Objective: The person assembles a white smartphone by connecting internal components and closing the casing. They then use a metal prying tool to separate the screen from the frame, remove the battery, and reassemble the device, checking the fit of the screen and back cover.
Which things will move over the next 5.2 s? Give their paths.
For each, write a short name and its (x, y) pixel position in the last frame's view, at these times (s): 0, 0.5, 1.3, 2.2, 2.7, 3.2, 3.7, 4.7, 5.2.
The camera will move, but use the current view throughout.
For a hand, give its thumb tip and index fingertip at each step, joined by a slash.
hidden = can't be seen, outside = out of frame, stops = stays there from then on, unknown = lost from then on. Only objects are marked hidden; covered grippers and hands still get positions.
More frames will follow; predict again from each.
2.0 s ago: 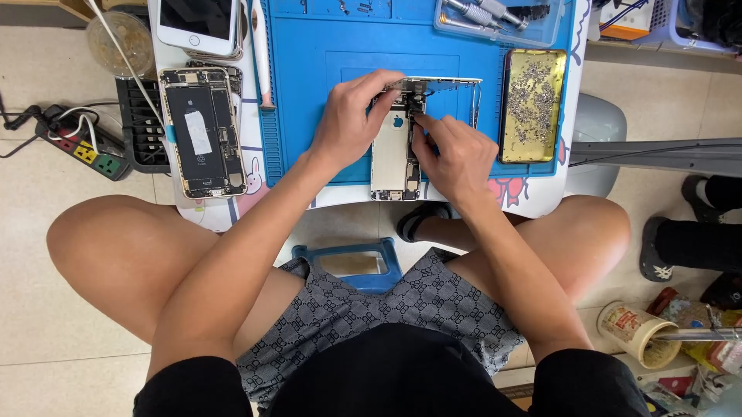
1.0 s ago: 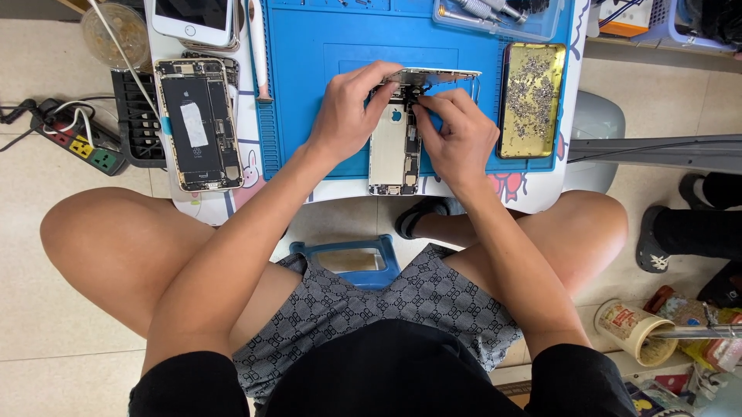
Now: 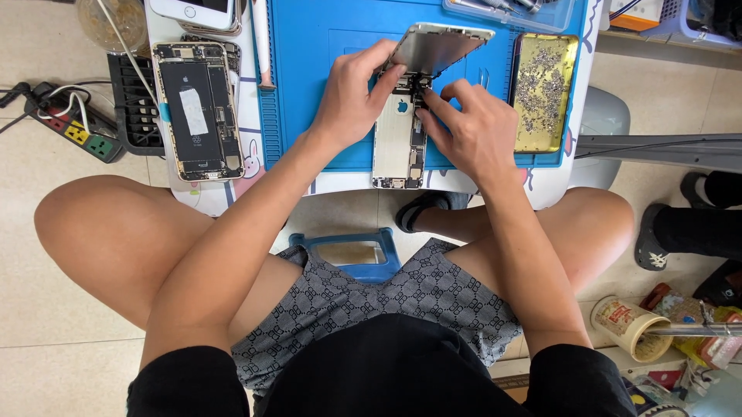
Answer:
white smartphone screen panel: (436, 47) (437, 39) (440, 48) (443, 69) (445, 60) (442, 56) (444, 60) stops

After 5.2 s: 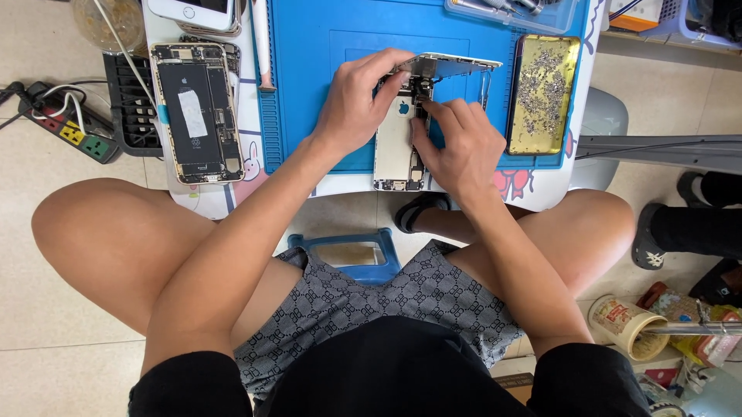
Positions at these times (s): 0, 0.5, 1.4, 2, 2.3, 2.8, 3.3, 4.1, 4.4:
left hand: (408, 70)/(417, 63) (409, 71)/(415, 62) (409, 71)/(414, 62) (406, 72)/(415, 64) (409, 72)/(415, 62) (408, 72)/(416, 62) (409, 73)/(415, 62) (418, 84)/(413, 53) (419, 87)/(410, 55)
right hand: (418, 111)/(426, 104) (435, 94)/(428, 97) (416, 113)/(425, 97) (430, 115)/(430, 108) (423, 111)/(424, 99) (424, 109)/(422, 96) (427, 107)/(422, 97) (428, 102)/(424, 101) (435, 99)/(430, 102)

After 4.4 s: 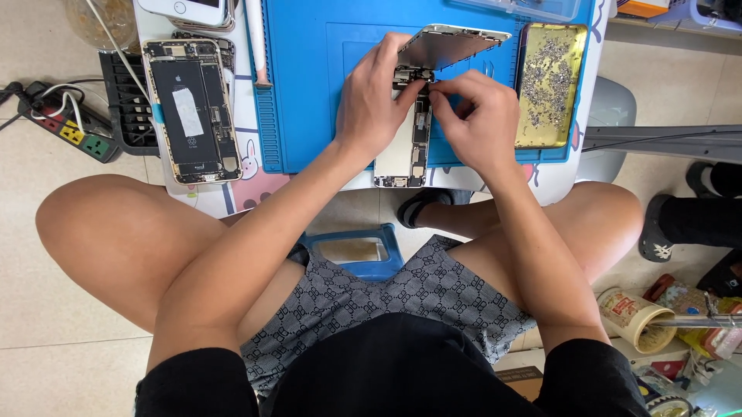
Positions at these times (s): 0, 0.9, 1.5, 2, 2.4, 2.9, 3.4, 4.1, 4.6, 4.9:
right hand: (436, 91)/(431, 95) (424, 86)/(444, 83) (428, 87)/(445, 86) (427, 87)/(441, 88) (429, 90)/(446, 109) (429, 91)/(443, 108) (427, 89)/(442, 82) (432, 90)/(445, 103) (427, 87)/(438, 81) (434, 93)/(446, 99)

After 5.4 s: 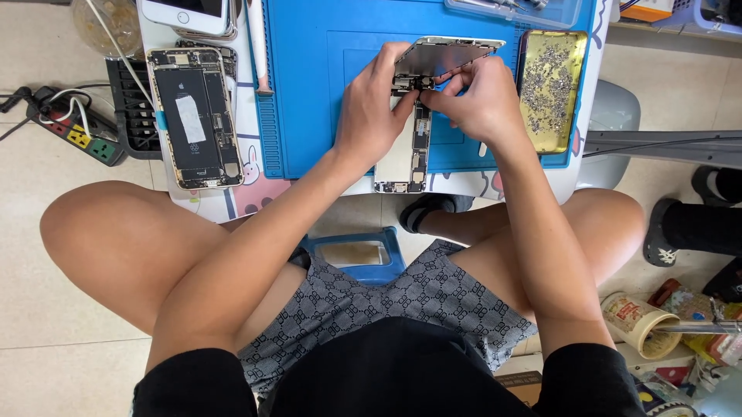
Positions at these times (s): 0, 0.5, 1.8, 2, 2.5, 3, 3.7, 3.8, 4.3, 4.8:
white smartphone screen panel: (444, 54) (444, 55) (445, 76) stops
left hand: (414, 91)/(409, 51) (408, 77)/(411, 54) (410, 76)/(415, 73) (410, 75)/(415, 75) (426, 86)/(409, 75) (424, 85)/(410, 73) (420, 84)/(409, 69) (420, 86)/(410, 71) stops
right hand: (425, 97)/(445, 113) (428, 96)/(443, 118) (434, 89)/(441, 100) (435, 89)/(439, 99) (429, 97)/(442, 103) (441, 88)/(440, 94) (429, 91)/(439, 93) (430, 93)/(438, 91) (430, 92)/(443, 95) (436, 96)/(441, 95)

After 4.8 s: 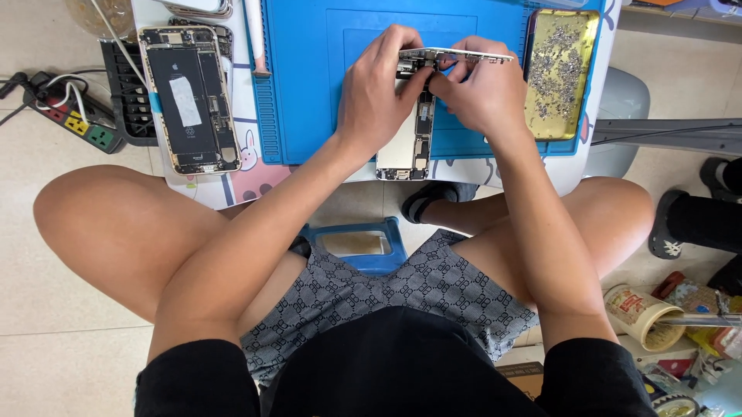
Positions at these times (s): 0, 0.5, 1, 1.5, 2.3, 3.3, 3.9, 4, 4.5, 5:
white smartphone screen panel: (454, 56) (455, 53) (426, 84) (412, 118) (407, 118) stops
left hand: (425, 64)/(415, 53) (416, 56)/(413, 54) (394, 73)/(410, 64) (364, 82)/(405, 67) (409, 95)/(412, 65) (419, 80)/(422, 63) (416, 76)/(416, 61) (415, 78)/(413, 61) (411, 78)/(419, 61) (418, 92)/(403, 56)
right hand: (440, 78)/(445, 77) (467, 76)/(505, 13) (455, 106)/(443, 104) (425, 171)/(412, 162) (410, 175)/(406, 167) stops

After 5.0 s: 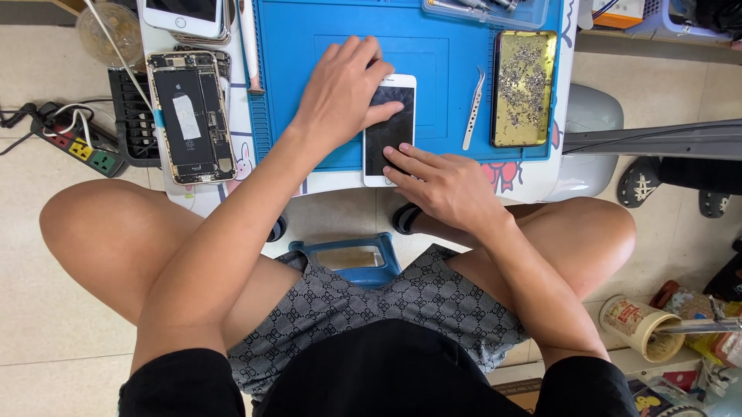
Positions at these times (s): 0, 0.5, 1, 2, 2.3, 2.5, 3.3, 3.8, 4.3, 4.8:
white smartphone screen panel: (390, 131) (395, 92) (409, 155) (355, 129) (377, 122) (375, 132) (368, 139) (372, 148) (372, 144) (360, 133)
smartphone housing with logic board: (388, 132) (394, 95) (409, 156) (354, 131) (364, 144) (364, 142) (363, 141) (368, 149) (370, 145) (356, 137)
left hand: (399, 107)/(384, 75) (364, 42)/(376, 30) (406, 117)/(411, 110) (308, 61)/(363, 63) (321, 61)/(378, 69) (321, 58)/(382, 63) (346, 77)/(378, 56) (352, 89)/(384, 77) (359, 91)/(384, 63) (349, 86)/(350, 64)
right hand: (395, 179)/(389, 173) (439, 152)/(417, 147) (431, 128)/(424, 119) (377, 191)/(370, 174) (392, 186)/(385, 134) (401, 171)/(369, 146) (356, 241)/(358, 153) (354, 236)/(350, 157) (359, 236)/(350, 152) (377, 179)/(366, 159)

